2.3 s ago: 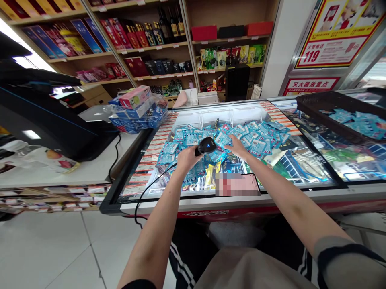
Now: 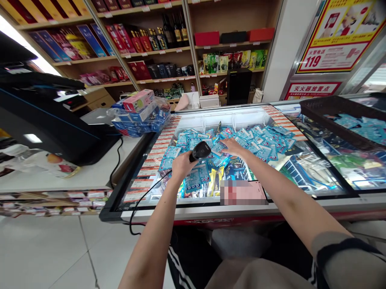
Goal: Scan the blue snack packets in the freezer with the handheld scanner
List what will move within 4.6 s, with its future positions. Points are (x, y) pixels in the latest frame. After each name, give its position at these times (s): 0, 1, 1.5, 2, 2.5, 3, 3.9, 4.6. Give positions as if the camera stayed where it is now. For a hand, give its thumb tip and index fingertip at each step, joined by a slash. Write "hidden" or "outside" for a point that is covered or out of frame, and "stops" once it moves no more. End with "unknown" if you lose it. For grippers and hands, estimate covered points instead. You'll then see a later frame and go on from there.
black handheld barcode scanner: (200, 151) (209, 149) (213, 152) (213, 152) (201, 153) (189, 156) (186, 158) (203, 155)
blue snack packet: (218, 149) (227, 144) (229, 145) (230, 146) (251, 144) hidden hidden hidden
left hand: (197, 161)/(194, 155) (207, 159)/(202, 155) (211, 161)/(206, 156) (211, 162)/(206, 156) (200, 163)/(194, 158) (189, 166)/(183, 162) (186, 167)/(181, 164) (200, 165)/(197, 160)
right hand: (222, 151)/(219, 142) (233, 146)/(236, 144) unknown

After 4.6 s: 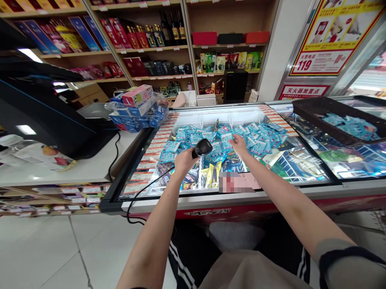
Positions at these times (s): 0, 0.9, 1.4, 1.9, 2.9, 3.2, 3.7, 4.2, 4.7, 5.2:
black handheld barcode scanner: (202, 148) (219, 144) (220, 142) (222, 142) (216, 141) (215, 140) (214, 139) (209, 137) (208, 136) (214, 138)
blue snack packet: hidden hidden hidden hidden hidden hidden hidden (224, 143) (225, 141) (233, 133)
left hand: (199, 157)/(196, 153) (216, 152)/(213, 148) (218, 151)/(213, 147) (218, 150)/(214, 146) (213, 149)/(209, 145) (211, 148)/(207, 145) (211, 146)/(208, 143) (208, 144)/(204, 140) (206, 143)/(202, 139) (211, 145)/(207, 141)

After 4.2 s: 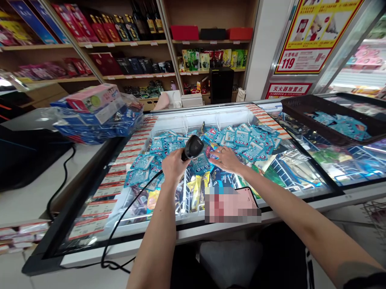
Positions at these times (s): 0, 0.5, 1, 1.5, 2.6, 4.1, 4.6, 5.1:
black handheld barcode scanner: (192, 148) (190, 146) (198, 149) (202, 150) (196, 149) (175, 145) (182, 147) (191, 149)
blue snack packet: (210, 154) (213, 152) (221, 141) (220, 141) (227, 140) hidden hidden hidden
blue snack packet: hidden hidden hidden hidden hidden (195, 150) (203, 152) (216, 144)
left hand: (191, 157)/(186, 152) (188, 157)/(184, 151) (194, 159)/(190, 154) (196, 160)/(194, 155) (192, 159)/(189, 154) (175, 154)/(168, 151) (180, 157)/(175, 152) (187, 160)/(184, 152)
right hand: (210, 162)/(209, 155) (215, 159)/(218, 149) (227, 146)/(227, 137) (227, 146)/(227, 137) (234, 142)/(234, 134) (201, 162)/(198, 157) (207, 159)/(210, 148) (223, 147)/(225, 142)

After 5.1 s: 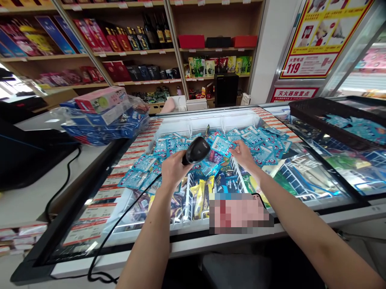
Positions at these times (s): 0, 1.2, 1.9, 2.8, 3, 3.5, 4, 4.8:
black handheld barcode scanner: (197, 151) (202, 154) (181, 147) (177, 145) (177, 145) (186, 149) (198, 153) (204, 154)
blue snack packet: hidden hidden hidden (190, 165) (200, 164) (212, 161) (222, 148) (222, 145)
left hand: (192, 162)/(189, 154) (197, 164)/(194, 159) (181, 157)/(174, 154) (178, 156)/(170, 152) (178, 156)/(171, 153) (183, 160)/(179, 154) (193, 163)/(190, 157) (198, 165)/(196, 158)
right hand: (230, 149)/(232, 144) (232, 145)/(235, 141) (253, 136)/(255, 132) (209, 180)/(199, 171) (213, 172)/(207, 168) (217, 168)/(218, 154) (229, 149)/(229, 144) (229, 148)/(230, 143)

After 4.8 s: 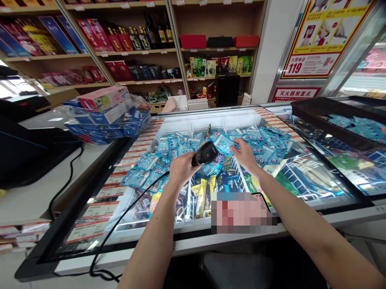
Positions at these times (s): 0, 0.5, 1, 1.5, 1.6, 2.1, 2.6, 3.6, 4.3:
black handheld barcode scanner: (206, 153) (206, 153) (207, 154) (201, 151) (197, 149) (188, 147) (176, 144) (176, 149) (184, 150)
blue snack packet: (224, 144) (224, 144) (227, 142) (242, 133) (251, 132) (261, 135) hidden hidden hidden
blue snack packet: hidden hidden hidden hidden hidden hidden hidden (208, 149) (226, 141)
left hand: (200, 164)/(198, 157) (200, 163)/(198, 157) (201, 164)/(199, 157) (197, 161)/(193, 155) (194, 160)/(190, 154) (187, 157)/(181, 152) (176, 155)/(169, 152) (172, 160)/(167, 154) (180, 161)/(176, 154)
right hand: (231, 147)/(232, 142) (231, 147)/(232, 142) (234, 146)/(234, 141) (246, 138)/(249, 132) (253, 135)/(258, 129) (257, 137)/(265, 131) (227, 150)/(225, 144) (210, 152)/(215, 153) (232, 145)/(233, 139)

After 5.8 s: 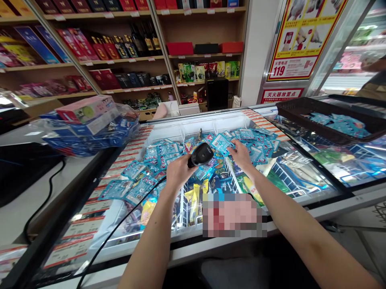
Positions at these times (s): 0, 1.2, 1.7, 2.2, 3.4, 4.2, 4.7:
black handheld barcode scanner: (201, 155) (188, 152) (173, 148) (159, 154) (173, 158) (183, 160) (184, 161)
blue snack packet: hidden hidden hidden (190, 167) (201, 152) (205, 149) (205, 149)
left hand: (197, 165)/(192, 162) (185, 163)/(180, 158) (172, 160)/(166, 157) (159, 165)/(153, 162) (169, 169)/(165, 164) (179, 172)/(175, 167) (180, 171)/(176, 168)
right hand: (229, 148)/(229, 144) (243, 138)/(243, 134) (242, 140)/(239, 136) (199, 175)/(190, 165) (204, 159)/(208, 147) (208, 154)/(214, 147) (208, 154)/(214, 147)

